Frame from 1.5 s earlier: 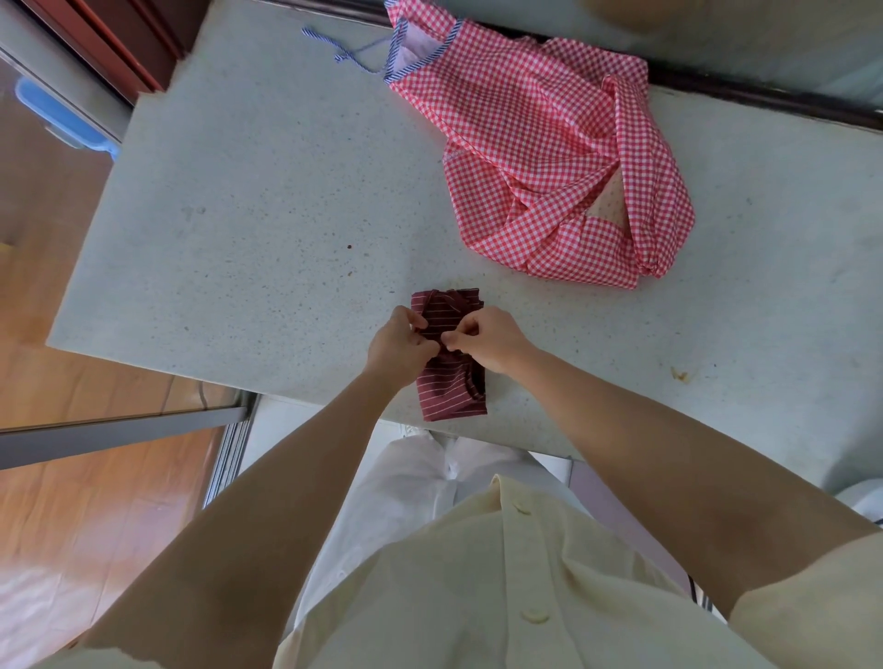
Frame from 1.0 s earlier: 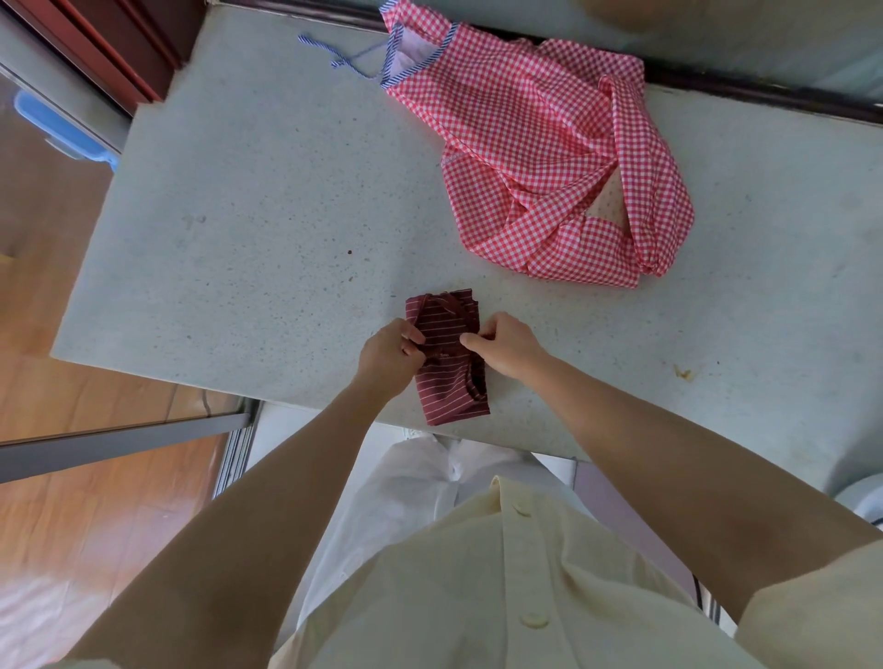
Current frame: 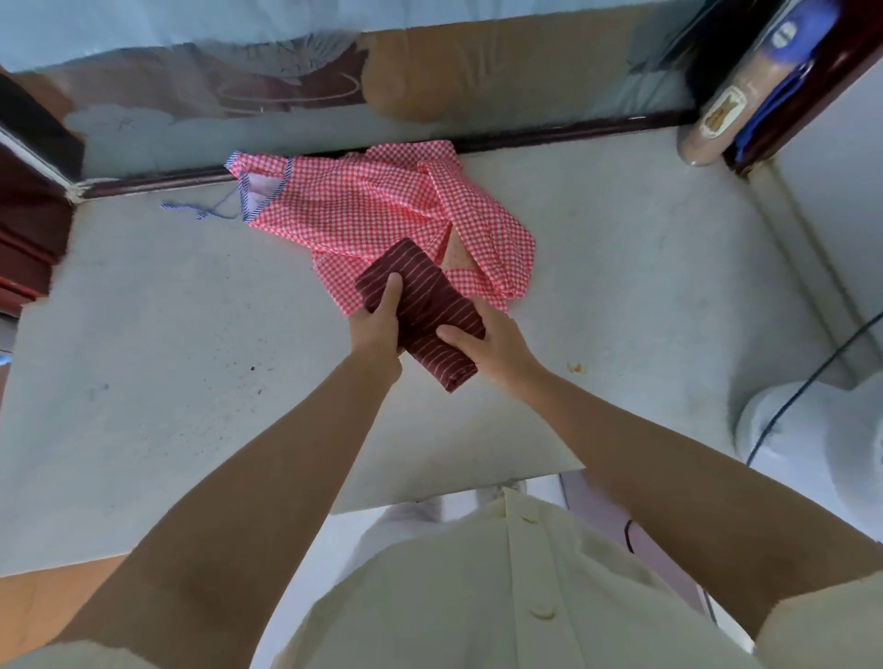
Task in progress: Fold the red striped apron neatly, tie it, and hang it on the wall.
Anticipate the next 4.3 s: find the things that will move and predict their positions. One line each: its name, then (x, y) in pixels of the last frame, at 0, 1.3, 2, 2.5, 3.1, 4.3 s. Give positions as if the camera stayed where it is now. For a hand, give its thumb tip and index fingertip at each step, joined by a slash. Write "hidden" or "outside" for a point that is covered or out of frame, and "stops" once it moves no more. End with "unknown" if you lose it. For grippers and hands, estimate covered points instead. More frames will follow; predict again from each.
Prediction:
red striped apron: (422, 312) outside hidden hidden hidden hidden
left hand: (401, 274)/(401, 289) outside unknown
right hand: (435, 327)/(443, 305) outside unknown

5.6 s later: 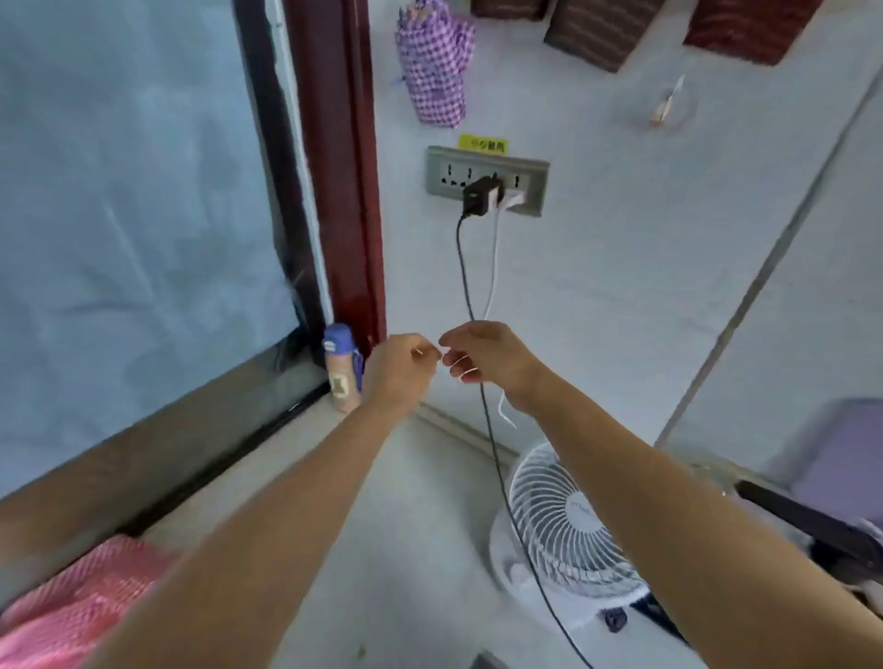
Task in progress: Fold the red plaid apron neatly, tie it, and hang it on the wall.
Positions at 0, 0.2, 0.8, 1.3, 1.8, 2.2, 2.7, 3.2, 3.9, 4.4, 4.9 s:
red plaid apron: (76, 607) (76, 607) (76, 607) outside outside outside hidden hidden hidden hidden hidden
left hand: (430, 358)/(438, 370) (281, 554)/(293, 559) outside outside outside outside outside unknown
right hand: (448, 345)/(444, 352) (314, 500)/(316, 506) outside/(181, 639) outside outside outside outside outside outside outside outside

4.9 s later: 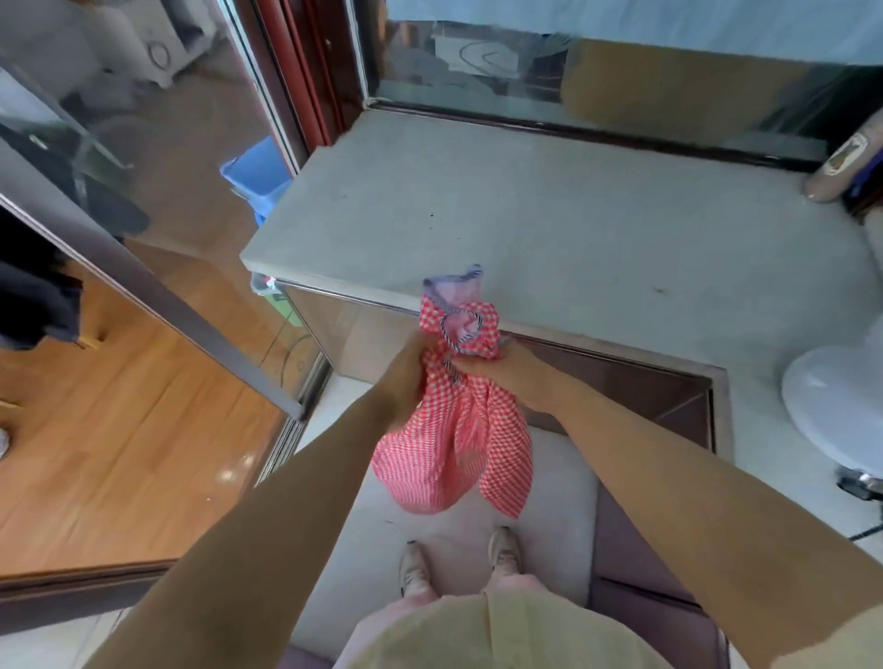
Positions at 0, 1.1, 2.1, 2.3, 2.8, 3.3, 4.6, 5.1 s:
red plaid apron: (453, 414) (468, 420) (456, 451) (458, 442) (434, 458) (458, 457) (490, 413) (492, 417)
left hand: (442, 343)/(473, 355) (371, 327)/(378, 343) (359, 371)/(361, 375) (366, 375)/(371, 382) (358, 362)/(368, 356) (380, 370)/(407, 379) (418, 355)/(411, 347) (437, 355)/(421, 344)
right hand: (450, 368)/(446, 350) (553, 353)/(551, 354) (547, 411)/(549, 409) (543, 359)/(542, 359) (526, 423)/(506, 434) (491, 383)/(469, 401) (500, 333)/(495, 341) (502, 339)/(494, 348)

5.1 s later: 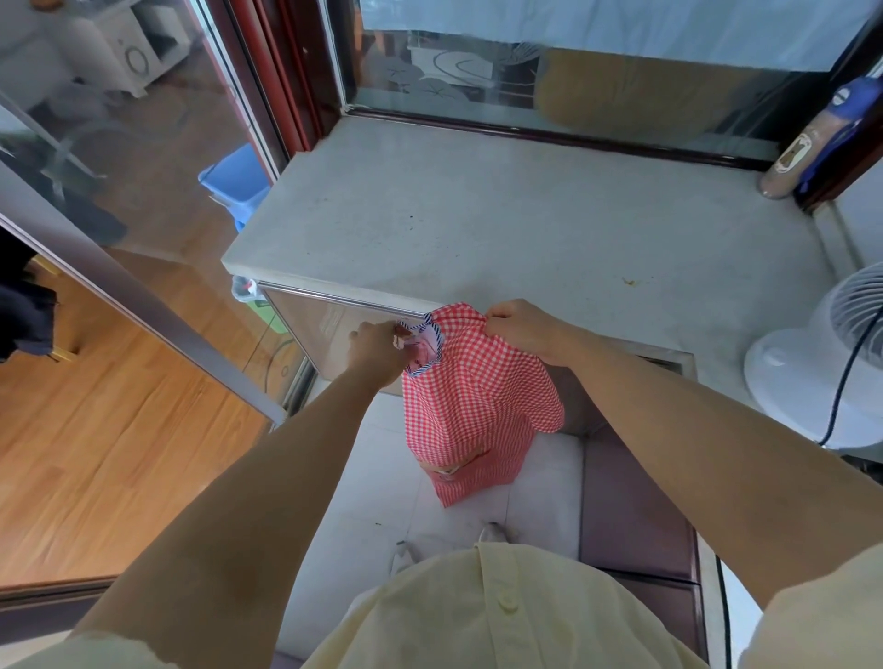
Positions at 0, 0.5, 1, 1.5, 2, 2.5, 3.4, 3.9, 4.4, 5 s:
red plaid apron: (473, 403) (492, 393) (471, 400) (432, 392) (424, 399) (406, 381) (382, 408) (421, 362) (481, 229) (501, 186)
left hand: (418, 346)/(403, 336) (319, 333)/(285, 342) (453, 322)/(450, 334) (391, 304)/(403, 307) (374, 297)/(385, 296) (393, 296)/(403, 301) (339, 312)/(333, 319) (339, 243)/(345, 248) (425, 172)/(417, 212) (452, 122)/(442, 132)
right hand: (480, 327)/(473, 336) (507, 312)/(505, 325) (466, 320)/(465, 329) (477, 374)/(492, 376) (497, 393)/(496, 374) (483, 375)/(452, 356) (451, 368)/(463, 375) (414, 333)/(429, 329) (521, 169)/(512, 175) (538, 105)/(535, 121)

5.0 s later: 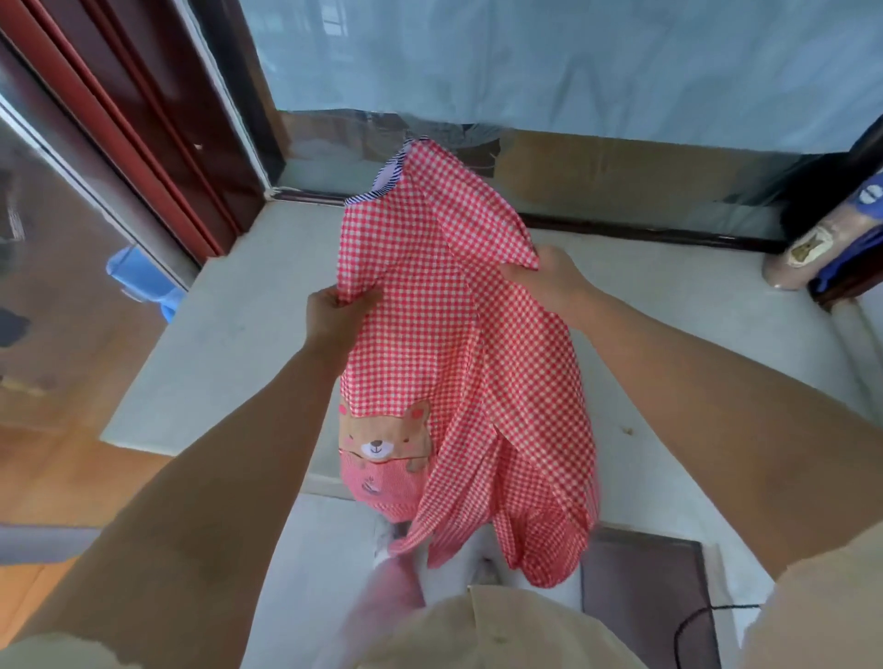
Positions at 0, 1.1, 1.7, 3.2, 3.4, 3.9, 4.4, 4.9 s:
red plaid apron: (455, 366) (389, 330) (397, 338) (391, 350) (390, 344) (409, 329) (386, 353) (405, 354)
left hand: (382, 287)/(372, 288) (390, 369)/(408, 334) (386, 341)/(383, 300) (467, 373)/(434, 324) (458, 356)/(427, 314) (453, 341)/(419, 297) (440, 370)/(407, 321) (441, 319)/(458, 309)
right hand: (498, 260)/(496, 272) (418, 269)/(426, 252) (444, 391)/(442, 338) (555, 376)/(554, 346) (551, 339)/(551, 313) (529, 308)/(529, 290) (544, 383)/(564, 369) (620, 365)/(666, 361)

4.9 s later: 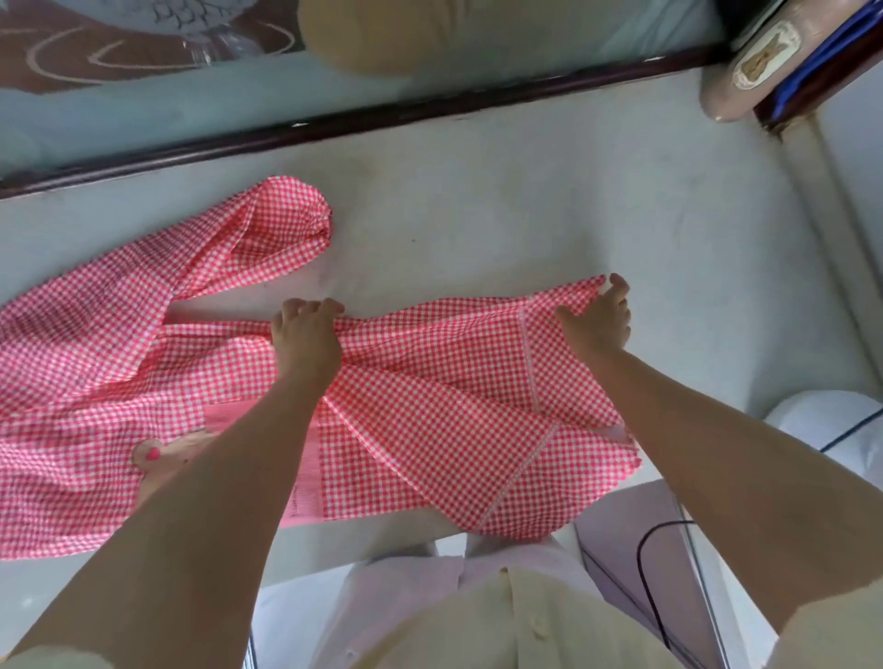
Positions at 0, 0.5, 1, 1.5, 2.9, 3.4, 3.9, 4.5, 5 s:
red plaid apron: (283, 407) (297, 353) (283, 342) (292, 344) (306, 359) (327, 324) (316, 338) (327, 346) (315, 359)
left hand: (313, 333)/(333, 303) (318, 278)/(306, 277) (369, 278)/(364, 252) (449, 344)/(452, 332) (449, 289)/(452, 280) (435, 256)/(425, 250) (394, 302)/(378, 273) (451, 350)/(416, 316) (258, 325)/(268, 310)
right hand: (559, 306)/(611, 280) (583, 226)/(581, 252) (577, 260)/(589, 256) (585, 315)/(598, 319) (598, 279)/(559, 338) (590, 273)/(596, 282) (587, 257)/(602, 226) (502, 326)/(490, 292) (397, 278)/(387, 272)

